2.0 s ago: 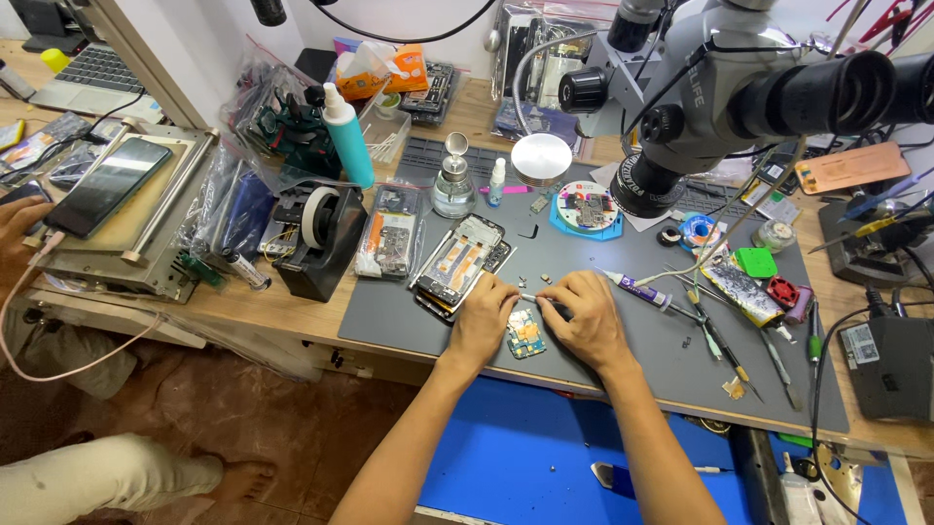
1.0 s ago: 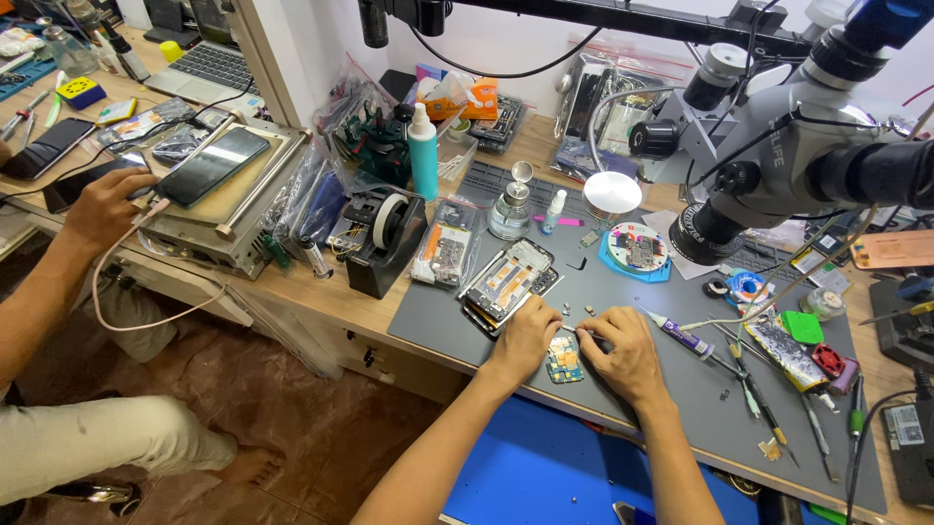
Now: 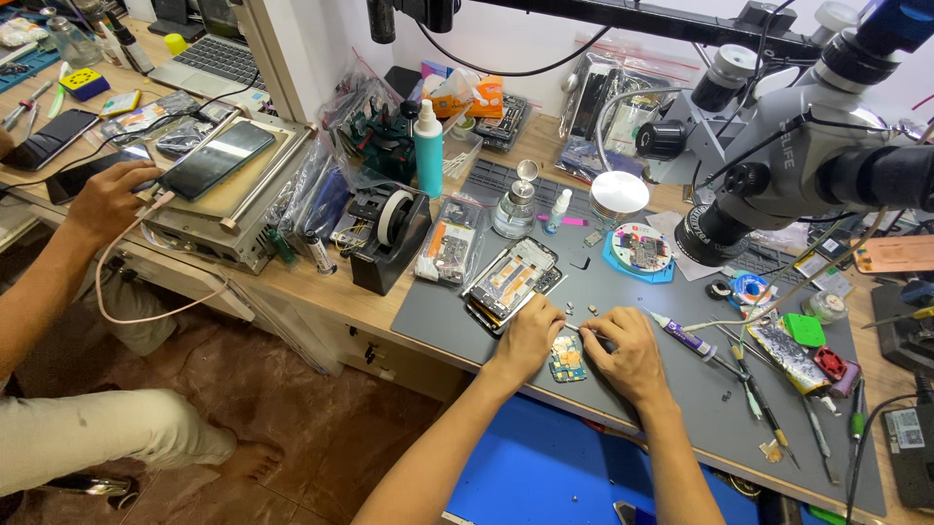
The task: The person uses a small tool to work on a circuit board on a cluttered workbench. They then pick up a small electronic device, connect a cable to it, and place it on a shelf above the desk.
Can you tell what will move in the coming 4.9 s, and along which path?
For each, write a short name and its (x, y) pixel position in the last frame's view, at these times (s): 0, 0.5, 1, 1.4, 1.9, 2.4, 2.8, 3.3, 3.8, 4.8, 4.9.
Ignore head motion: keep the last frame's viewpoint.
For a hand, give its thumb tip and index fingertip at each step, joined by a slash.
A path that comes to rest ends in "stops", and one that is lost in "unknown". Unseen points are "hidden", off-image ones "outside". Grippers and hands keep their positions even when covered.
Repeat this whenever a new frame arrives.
white cotton swab: (575, 327) (575, 329) (579, 326) (583, 324) (588, 321) (591, 320) (594, 319) (582, 325) (604, 310) (584, 319) (584, 319)
right hand: (583, 330)/(585, 331) (583, 330)/(585, 332) (590, 328)/(591, 328) (593, 325)/(594, 327) (597, 324)/(596, 326) (598, 324)/(598, 325) (601, 322)/(603, 324) (590, 325)/(592, 327) (613, 316)/(613, 317) (593, 322)/(594, 321) (591, 324)/(592, 322)

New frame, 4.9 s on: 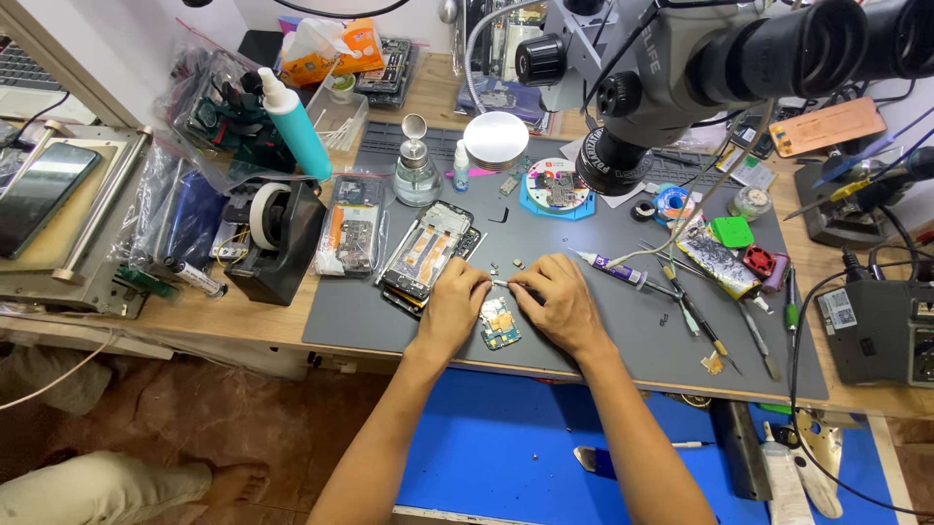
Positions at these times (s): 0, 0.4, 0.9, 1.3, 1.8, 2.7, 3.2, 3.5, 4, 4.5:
white cotton swab: (505, 283) (501, 287) (506, 284) (545, 252) (556, 268) (546, 263) (449, 193) (423, 151) (423, 149) (546, 292)
tiny square camera module: (518, 262) (518, 262) (518, 262) (518, 262) (518, 261) (493, 261) hidden hidden hidden (513, 294)
left hand: (489, 285)/(489, 284) (490, 286)/(488, 285) (488, 283)/(486, 283) (473, 276)/(482, 264) (515, 268)/(517, 257) (490, 265)/(492, 258) (471, 286)/(469, 275) (466, 286)/(468, 273) (468, 285)/(467, 273) (512, 300)/(509, 291)
right hand: (514, 286)/(514, 284) (510, 287)/(512, 288) (517, 284)/(517, 284) (558, 257)/(550, 253) (569, 276)/(561, 270) (555, 268)/(548, 269) (456, 199)/(453, 197) (421, 158)/(427, 152) (429, 159)/(431, 155) (551, 298)/(552, 293)

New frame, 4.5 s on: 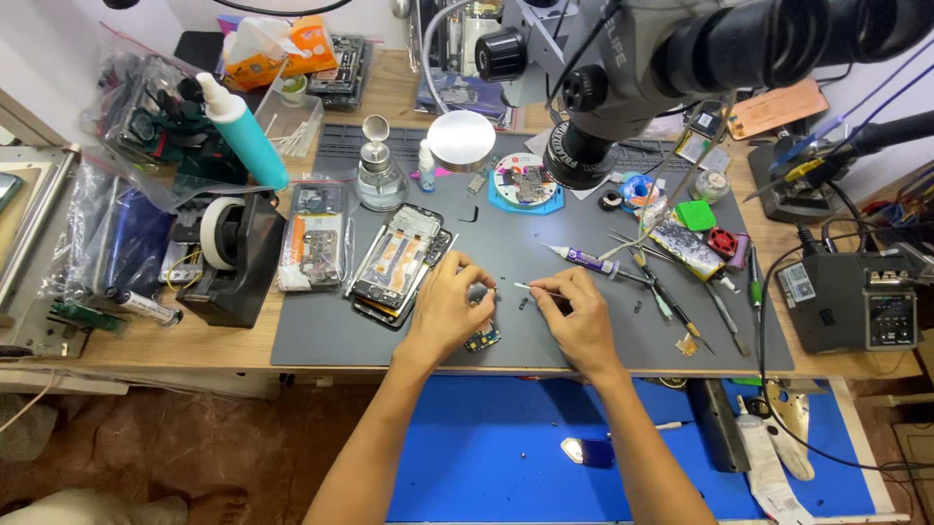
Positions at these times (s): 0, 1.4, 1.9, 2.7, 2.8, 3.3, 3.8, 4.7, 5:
white cotton swab: (525, 286) (508, 292) (505, 291) (506, 291) (506, 290) (515, 280) (530, 303) stops
left hand: (491, 296)/(487, 287) (491, 295)/(484, 290) (491, 296)/(484, 291) (489, 294)/(482, 291) (489, 295)/(482, 292) (490, 292)/(484, 287) (360, 270)/(361, 256) (362, 284)/(359, 282) (348, 280)/(350, 273)
right hand: (531, 291)/(531, 286) (509, 292)/(515, 296) (509, 291)/(514, 295) (509, 291)/(514, 296) (510, 290)/(515, 293) (523, 283)/(522, 286) (550, 269)/(550, 289) (545, 286)/(545, 310) (581, 289)/(563, 311)

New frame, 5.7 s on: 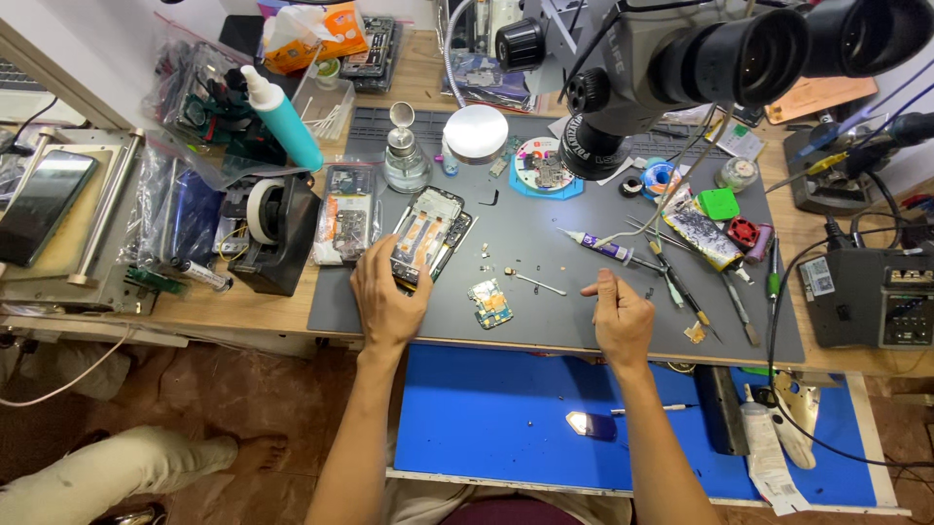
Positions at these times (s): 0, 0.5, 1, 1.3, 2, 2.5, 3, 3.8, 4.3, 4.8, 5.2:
silver phone battery with yellow edges: hidden hidden (432, 256) (431, 259) (446, 259) (480, 235) (467, 231) (498, 294) (589, 303) (763, 318) (810, 324)
left hand: (424, 268)/(397, 238) (425, 268)/(389, 229) (417, 265)/(388, 242) (416, 264)/(386, 244) (413, 263)/(382, 251) (421, 273)/(394, 270) (436, 281)/(405, 271) (496, 285)/(511, 266) (598, 289)/(607, 279) (773, 210)/(760, 169) (805, 171)/(819, 170)
right hand: (604, 273)/(583, 295) (563, 278)/(555, 293) (429, 282)/(449, 245) (413, 288)/(444, 244) (467, 248)/(472, 247) (513, 234)/(509, 234) (487, 250)/(489, 238) (499, 308)/(496, 298) (602, 310)/(585, 304) (775, 321)/(765, 294) (870, 330)/(810, 287)

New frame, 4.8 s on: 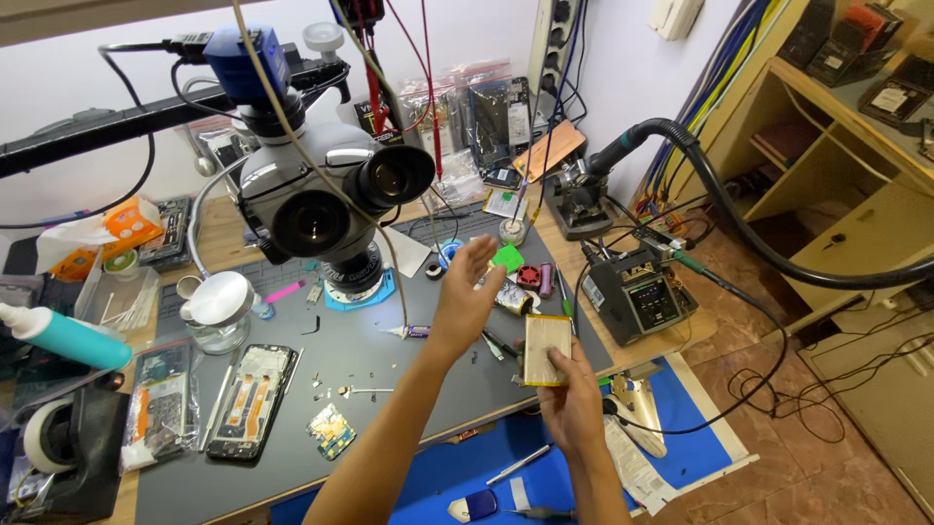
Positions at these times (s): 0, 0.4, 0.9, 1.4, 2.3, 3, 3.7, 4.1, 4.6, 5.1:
silver phone battery with yellow edges: (547, 350) (575, 343) (574, 347) (537, 335) (500, 324) (501, 324) (513, 335) (514, 349) (515, 367) (524, 364)
small battery tester board with LED and cable: hidden (519, 224) (519, 267) (490, 279) (490, 287) (494, 288) (502, 278) (505, 276) (508, 284) (503, 287)
left hand: (503, 268)/(490, 238) (515, 231)/(527, 226) (513, 273)/(536, 262) (473, 292)/(488, 273) (476, 301)/(486, 279) (483, 300)/(490, 277) (489, 299)/(490, 281) (488, 305)/(490, 278) (495, 310)/(495, 278) (491, 315)/(494, 285)
right hand: (552, 350)/(545, 328) (605, 333)/(568, 311) (600, 347)/(549, 309) (526, 318)/(531, 287) (498, 304)/(502, 292) (502, 301)/(503, 293) (512, 290)/(516, 288) (515, 291)/(517, 287) (508, 311)/(510, 307) (509, 315)/(509, 304)

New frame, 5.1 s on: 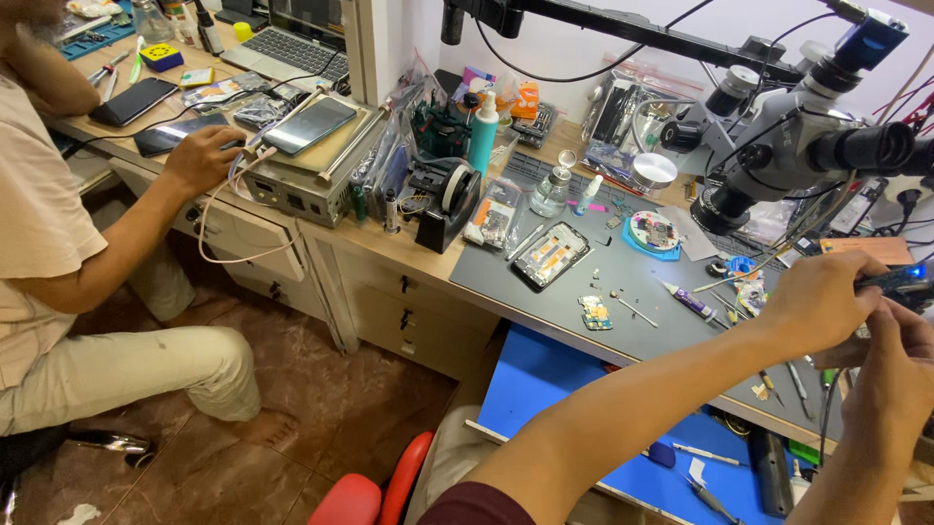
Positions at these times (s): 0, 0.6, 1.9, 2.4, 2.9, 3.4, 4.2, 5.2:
silver phone battery with yellow edges: (842, 351) (841, 332) (827, 311) (829, 303) (832, 306) (835, 299) (835, 303) (845, 303)
small battery tester board with LED and cable: (895, 279) (882, 265) (866, 259) (861, 250) (866, 254) (868, 247) (888, 250) (884, 254)
left hand: (875, 289)/(882, 274) (852, 274)/(868, 262) (841, 271)/(846, 255) (844, 269)/(840, 251) (861, 270)/(854, 256) (857, 262)/(853, 251) (893, 268)/(863, 257) (867, 260)/(857, 253)
right hand: (874, 304)/(871, 299) (858, 284)/(862, 280) (843, 274)/(843, 272) (841, 268)/(842, 268) (850, 281)/(857, 273) (853, 269)/(857, 263) (878, 274)/(870, 268) (861, 268)/(863, 272)

